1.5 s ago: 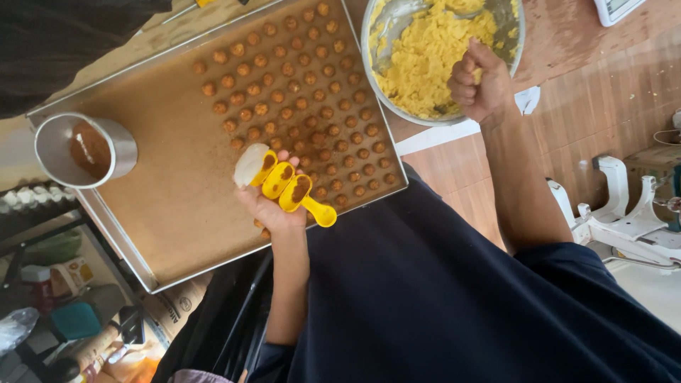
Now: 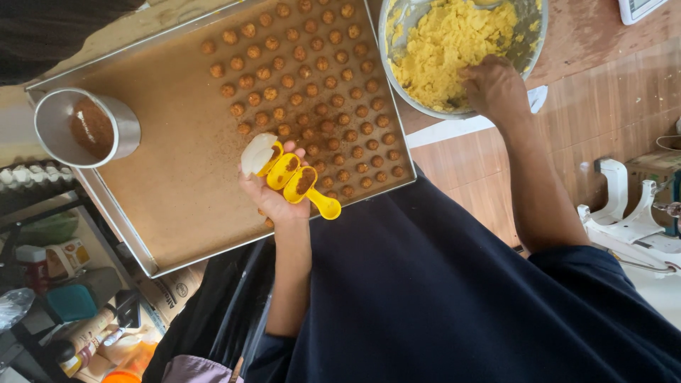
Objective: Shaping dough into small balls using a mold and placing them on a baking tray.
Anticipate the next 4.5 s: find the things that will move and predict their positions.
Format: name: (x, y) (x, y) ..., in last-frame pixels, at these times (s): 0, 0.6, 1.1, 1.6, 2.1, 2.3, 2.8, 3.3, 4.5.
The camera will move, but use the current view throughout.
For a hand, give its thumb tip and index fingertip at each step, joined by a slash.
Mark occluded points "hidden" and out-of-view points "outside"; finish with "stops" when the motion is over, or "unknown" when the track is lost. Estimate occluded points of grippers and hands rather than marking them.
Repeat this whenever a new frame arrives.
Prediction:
small yellow dough ball: hidden (459, 81) (444, 104) (430, 126) (416, 149) (429, 139) (419, 129) hidden (422, 88)
left hand: (238, 168)/(271, 143) (240, 169)/(271, 144) (251, 158)/(285, 136) (241, 163)/(275, 135) (243, 170)/(275, 141) stops
right hand: (468, 80)/(465, 72) (474, 65)/(456, 82) unknown

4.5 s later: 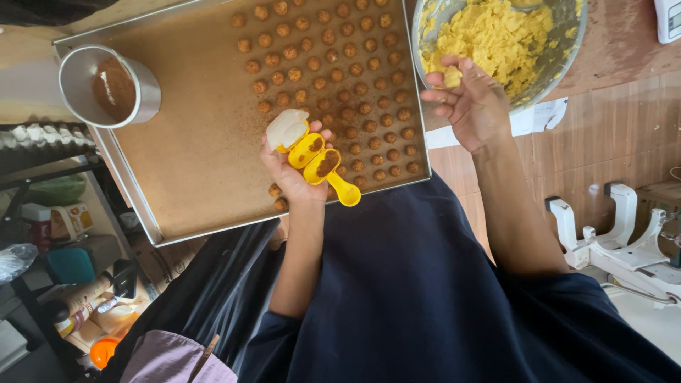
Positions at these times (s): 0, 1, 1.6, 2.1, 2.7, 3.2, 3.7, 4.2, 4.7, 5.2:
yellow mold with clear lid: (311, 155) (313, 153) (328, 154) (328, 152) (319, 155) stops
small yellow dough ball: (452, 77) (417, 107) hidden hidden hidden hidden hidden hidden hidden hidden
small yellow dough ball: hidden hidden hidden hidden hidden (492, 52) (492, 62) (502, 64) (510, 65) (511, 69)
left hand: (261, 139)/(297, 117) (265, 137)/(299, 115) (281, 133)/(309, 110) (279, 131)/(315, 109) (271, 135)/(307, 114) (268, 135)/(301, 115) (275, 132)/(308, 112) stops
right hand: (468, 61)/(446, 63) (403, 100)/(400, 102) (340, 132)/(327, 107) (394, 99)/(383, 87) (471, 65)/(478, 44) (503, 40)/(494, 39) (483, 60)/(487, 54) (489, 59)/(488, 58) (504, 68)/(496, 57) (524, 47)/(512, 56)

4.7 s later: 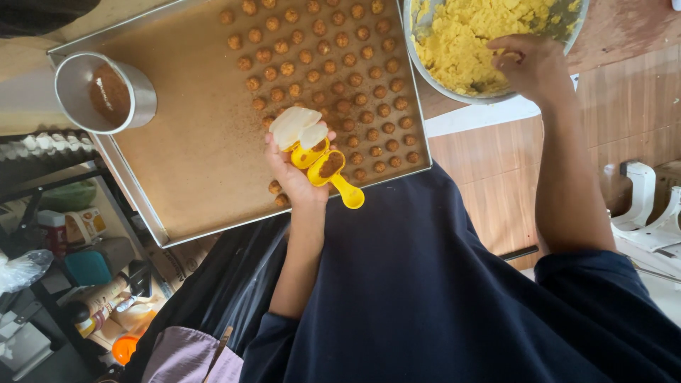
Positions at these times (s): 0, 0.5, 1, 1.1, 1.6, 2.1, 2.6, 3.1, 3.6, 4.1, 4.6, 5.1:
small yellow dough ball: (509, 54) (509, 59) hidden hidden hidden (504, 53) (511, 47) (510, 40) (510, 31) (502, 53) hidden hidden
left hand: (266, 139)/(299, 116) (268, 138)/(300, 115) (269, 138)/(301, 114) (269, 137)/(302, 114) (268, 137)/(301, 115) (269, 138)/(302, 115) (269, 137)/(301, 115) (268, 141)/(300, 118) (267, 139)/(300, 115) (263, 149)/(286, 129) (262, 145)/(295, 127) (272, 141)/(301, 116)
right hand: (502, 58)/(494, 46) (522, 35)/(509, 45) (533, 24)/(522, 54) (518, 44)/(511, 55) (480, 56)/(490, 53) (506, 39)/(506, 32) (525, 35)/(517, 30) (569, 2)/(541, 50) (510, 28)/(504, 20) (514, 28)/(496, 47) (508, 60)/(519, 77) (526, 37)/(518, 53)

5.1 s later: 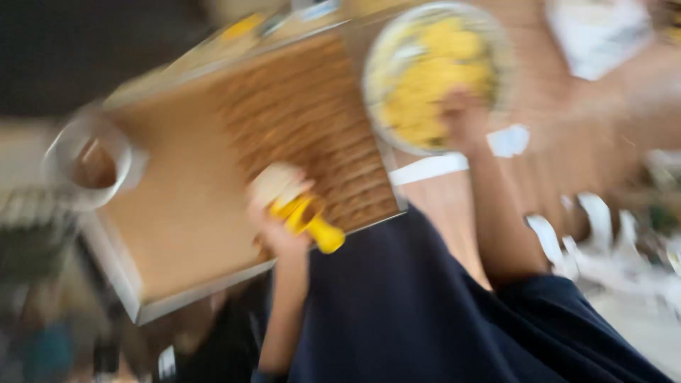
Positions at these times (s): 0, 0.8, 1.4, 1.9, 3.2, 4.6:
yellow mold with clear lid: (296, 209) (287, 194) (289, 198) (297, 201) (313, 203) (295, 210)
left hand: (254, 198)/(278, 173) (247, 184)/(276, 163) (248, 190)/(278, 169) (254, 189)/(286, 168) (271, 188)/(294, 169) (252, 201)/(277, 180)
right hand: (456, 92)/(453, 104) (465, 80)/(447, 81) (457, 81)/(445, 79) (476, 83)/(450, 83) (324, 213)/(325, 187) (416, 108)/(419, 104)

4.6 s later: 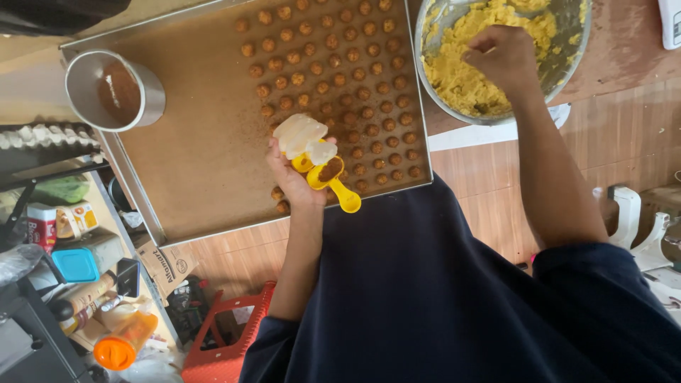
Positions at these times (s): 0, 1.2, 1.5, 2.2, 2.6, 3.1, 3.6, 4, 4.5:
yellow mold with clear lid: (313, 161) (317, 143) (319, 141) (324, 140) (323, 142) stops
small yellow dough ball: hidden hidden hidden (514, 45) (509, 54) (511, 48) (519, 49) (525, 49) (534, 50)
left hand: (268, 144)/(296, 124) (275, 122)/(312, 103) (278, 121)/(313, 104) (285, 117)/(319, 101) (286, 119)/(319, 105) stops
right hand: (467, 58)/(470, 53) (489, 38)/(493, 25) (489, 38)/(491, 37) (519, 28)/(515, 22) (515, 30)/(507, 28) (498, 43)/(498, 36) (501, 56)/(495, 41) (511, 54)/(503, 48) (513, 47)/(516, 36)

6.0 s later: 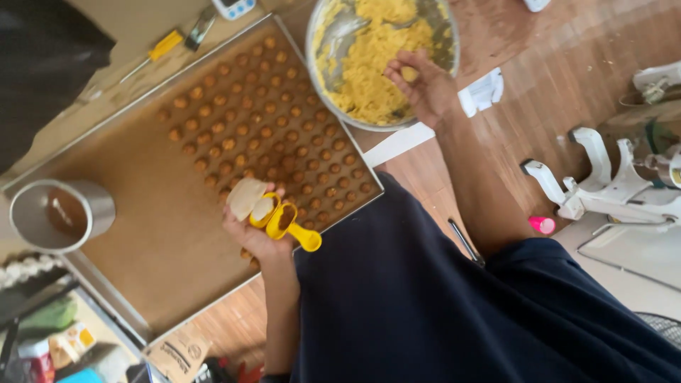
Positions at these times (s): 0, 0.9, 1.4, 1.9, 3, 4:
small yellow dough ball: (409, 73) (399, 78) (409, 85) (395, 88) (296, 216) (286, 212)
left hand: (222, 208)/(246, 181) (227, 208)/(247, 183) (228, 208)/(249, 184) (228, 208)/(248, 184) (237, 198)/(261, 174) (250, 192)/(276, 181)
right hand: (420, 52)/(404, 53) (410, 64)/(395, 70) (424, 57)/(399, 83) (404, 74)/(383, 86) (308, 223)/(294, 202) (370, 110)/(361, 107)

